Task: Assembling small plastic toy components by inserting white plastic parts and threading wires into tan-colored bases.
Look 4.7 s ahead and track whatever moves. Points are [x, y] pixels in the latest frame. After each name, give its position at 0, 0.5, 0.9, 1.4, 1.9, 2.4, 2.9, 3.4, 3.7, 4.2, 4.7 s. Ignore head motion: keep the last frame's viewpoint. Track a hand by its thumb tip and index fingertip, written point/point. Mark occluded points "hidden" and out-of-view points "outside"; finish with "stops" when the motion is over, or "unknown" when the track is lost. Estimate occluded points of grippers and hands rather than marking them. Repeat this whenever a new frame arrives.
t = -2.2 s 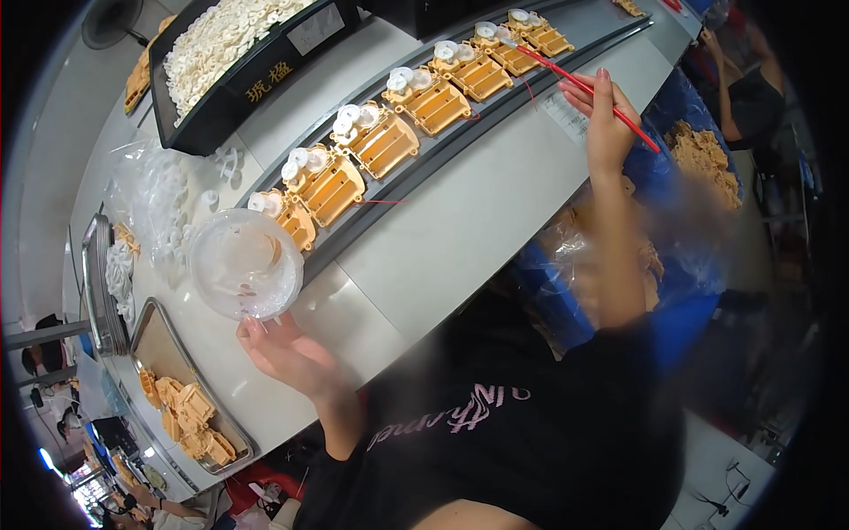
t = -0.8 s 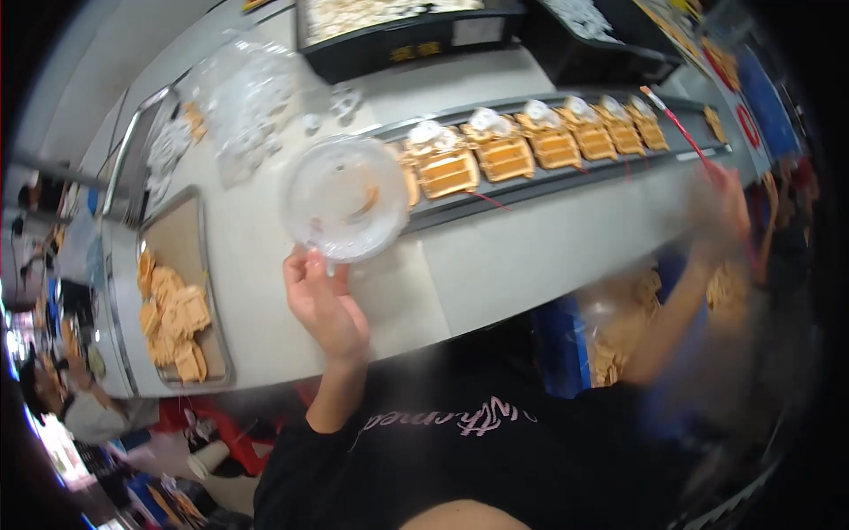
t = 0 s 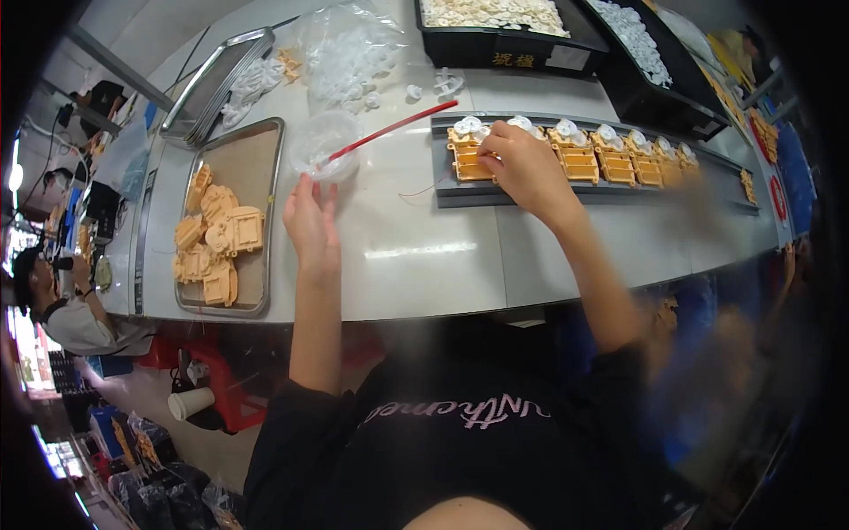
tan base with white gears: [470, 151] [470, 151] [457, 151] [401, 177] [437, 225] [557, 309] [579, 314] [579, 318] [575, 321] [572, 320] [557, 326]
tan plastic gearbox cover: hidden hidden hidden hidden hidden [658, 329] [586, 320] [581, 323] [577, 325] [570, 329] [557, 336]
left hand: [305, 178]/[309, 175] [384, 199]/[392, 186] [422, 158]/[430, 164] [390, 154]/[399, 146] [424, 219]/[434, 203] [565, 309]/[560, 267] [575, 305]/[572, 280] [579, 321]/[577, 280] [573, 325]/[571, 287] [558, 343]/[558, 306] [542, 358]/[539, 308]
right hand: [488, 155]/[488, 148] [477, 158]/[477, 153] [473, 152]/[471, 152] [423, 167]/[422, 162] [675, 306]/[677, 301] [664, 341]/[664, 342] [612, 325]/[614, 321] [593, 317]/[606, 296] [580, 321]/[592, 301] [569, 337]/[590, 317] [560, 343]/[580, 314]

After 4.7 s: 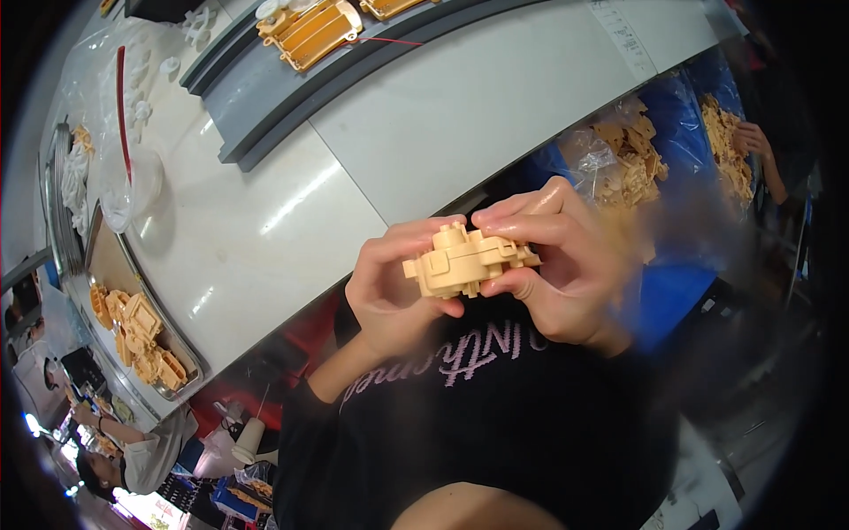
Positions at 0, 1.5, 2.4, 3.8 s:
tan base with white gears: [467, 249] [288, 266] [143, 356] hidden
tan base with white gears: [312, 32] [312, 32] [312, 32] [435, 175]
tan plastic gearbox cover: [470, 270] [275, 257] [139, 353] hidden
left hand: [461, 307]/[423, 235] [248, 275]/[265, 261] [126, 324]/[122, 336] [388, 152]/[439, 128]
right hand: [481, 275]/[490, 226] [305, 301]/[267, 270] [363, 145]/[323, 124] [621, 179]/[630, 158]

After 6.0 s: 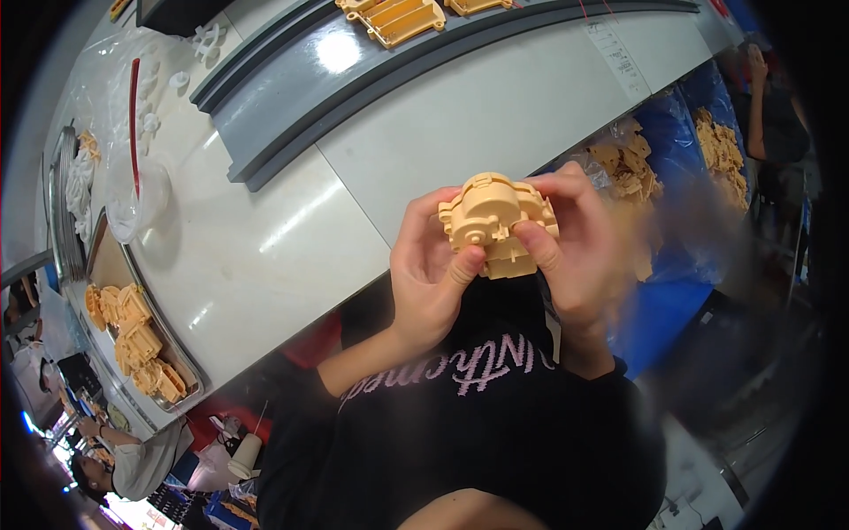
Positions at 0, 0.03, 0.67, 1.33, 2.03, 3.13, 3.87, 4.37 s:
tan base with white gears: [495, 216] [494, 215] [473, 202] [390, 211] [409, 205] [402, 255] [361, 290] [373, 304]
tan plastic gearbox cover: [497, 228] [497, 227] [488, 194] [438, 217] [401, 214] [403, 271] [372, 305] [385, 319]
left hand: [476, 252]/[455, 186] [476, 251]/[455, 186] [429, 208]/[431, 168] [357, 294]/[384, 138] [387, 258]/[365, 148] [405, 302]/[378, 230] [396, 307]/[348, 277] [400, 347]/[354, 314]
right hand: [506, 233]/[526, 184] [504, 233]/[525, 178] [492, 239]/[489, 152] [449, 276]/[427, 164] [446, 254]/[404, 184] [423, 267]/[414, 234] [398, 302]/[379, 276] [419, 296]/[395, 289]

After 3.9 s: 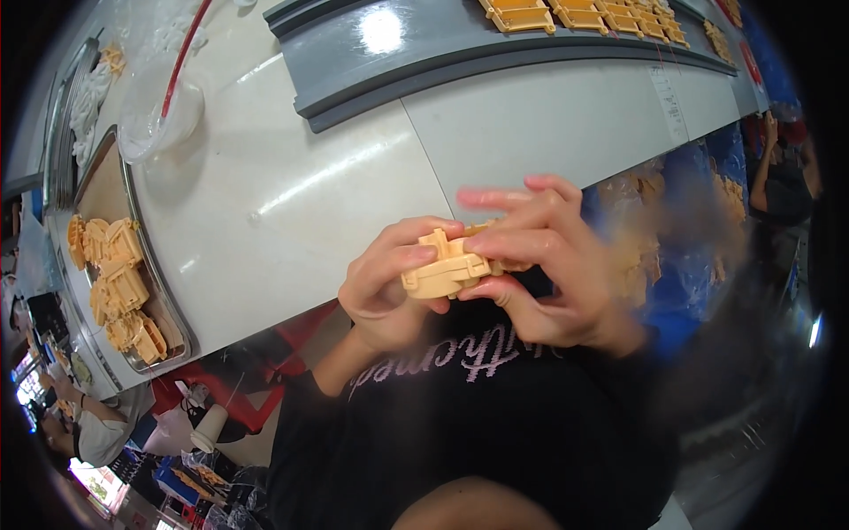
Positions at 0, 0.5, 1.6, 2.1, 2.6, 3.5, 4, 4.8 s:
tan base with white gears: [448, 257] [459, 274] [426, 223] [326, 194] [111, 320] hidden hidden hidden
tan base with white gears: [517, 13] [517, 13] [517, 13] [517, 13] [517, 13] outside [485, 196] [551, 229]
tan plastic gearbox cover: [451, 276] [464, 292] [427, 237] [324, 190] [107, 318] hidden hidden hidden
left hand: [461, 283]/[434, 241] [468, 326]/[437, 282] [427, 271]/[374, 192] [362, 256]/[265, 180] [112, 293]/[97, 280] [249, 204]/[260, 131] [441, 177]/[482, 140] [526, 198]/[550, 174]
right hand: [478, 277]/[484, 243] [495, 275]/[492, 261] [455, 260]/[471, 204] [382, 195]/[383, 163] [357, 163]/[345, 145] [509, 13]/[508, 10] [630, 201]/[632, 195] [686, 240]/[693, 215]

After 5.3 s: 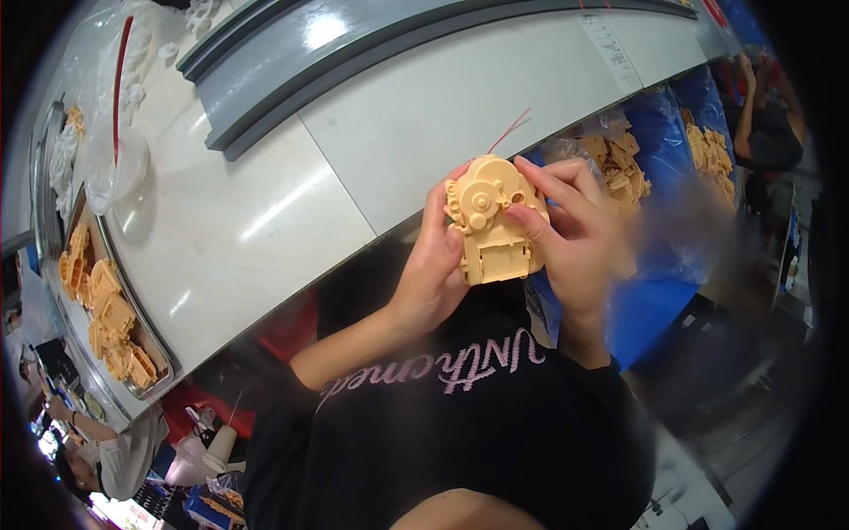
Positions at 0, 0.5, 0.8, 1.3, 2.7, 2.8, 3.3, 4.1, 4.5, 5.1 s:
tan base with white gears: [492, 220] [488, 211] [489, 212] [467, 209] [111, 346] hidden hidden hidden hidden hidden
tan base with white gears: outside outside outside outside outside outside outside [467, 175] [484, 181] [512, 208]
tan plastic gearbox cover: [497, 220] [497, 221] [495, 227] [470, 230] [109, 341] hidden hidden hidden hidden hidden
tan plastic gearbox cover: hidden hidden hidden hidden hidden hidden hidden hidden [623, 173] [519, 215]
left hand: [453, 223]/[472, 164] [471, 229]/[461, 169] [477, 238]/[474, 185] [444, 261]/[425, 199] [98, 334]/[94, 333] [94, 341]/[90, 342] [140, 305]/[126, 262] [425, 166]/[448, 132] [453, 187]/[452, 134] [505, 209]/[496, 165]
right hand: [505, 216]/[516, 163] [504, 209]/[509, 170] [509, 218]/[513, 185] [476, 239]/[492, 195] [411, 79]/[395, 69] [438, 4]/outside outside [621, 171]/[628, 161] [651, 163]/[645, 144] [530, 196]/[541, 159]

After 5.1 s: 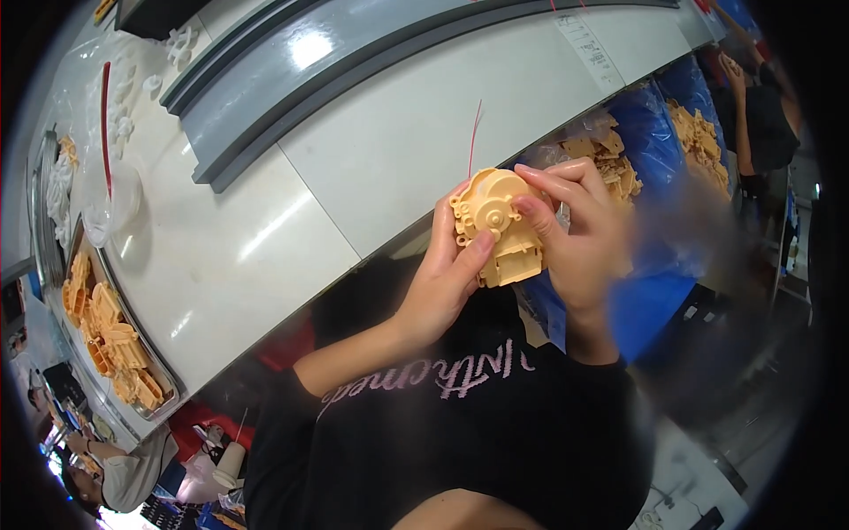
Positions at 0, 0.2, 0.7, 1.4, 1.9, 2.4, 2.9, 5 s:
tan base with white gears: [494, 223] [487, 220] [472, 205] [481, 210] [481, 211] [486, 217] [373, 195] hidden
tan base with white gears: outside outside outside outside outside outside outside [424, 198]
tan plastic gearbox cover: [501, 228] [497, 227] [488, 212] [495, 213] [493, 218] [493, 233] [384, 193] hidden
left hand: [485, 224]/[477, 179] [486, 222]/[474, 179] [443, 208]/[454, 167] [449, 214]/[462, 163] [470, 218]/[463, 168] [475, 251]/[462, 201] [392, 236]/[321, 167] [402, 189]/[428, 151]
right hand: [511, 208]/[520, 171] [509, 202]/[520, 175] [473, 241]/[513, 165] [487, 245]/[500, 180] [507, 222]/[520, 164] [495, 236]/[516, 198] [448, 206]/[444, 168] [608, 166]/[605, 151]

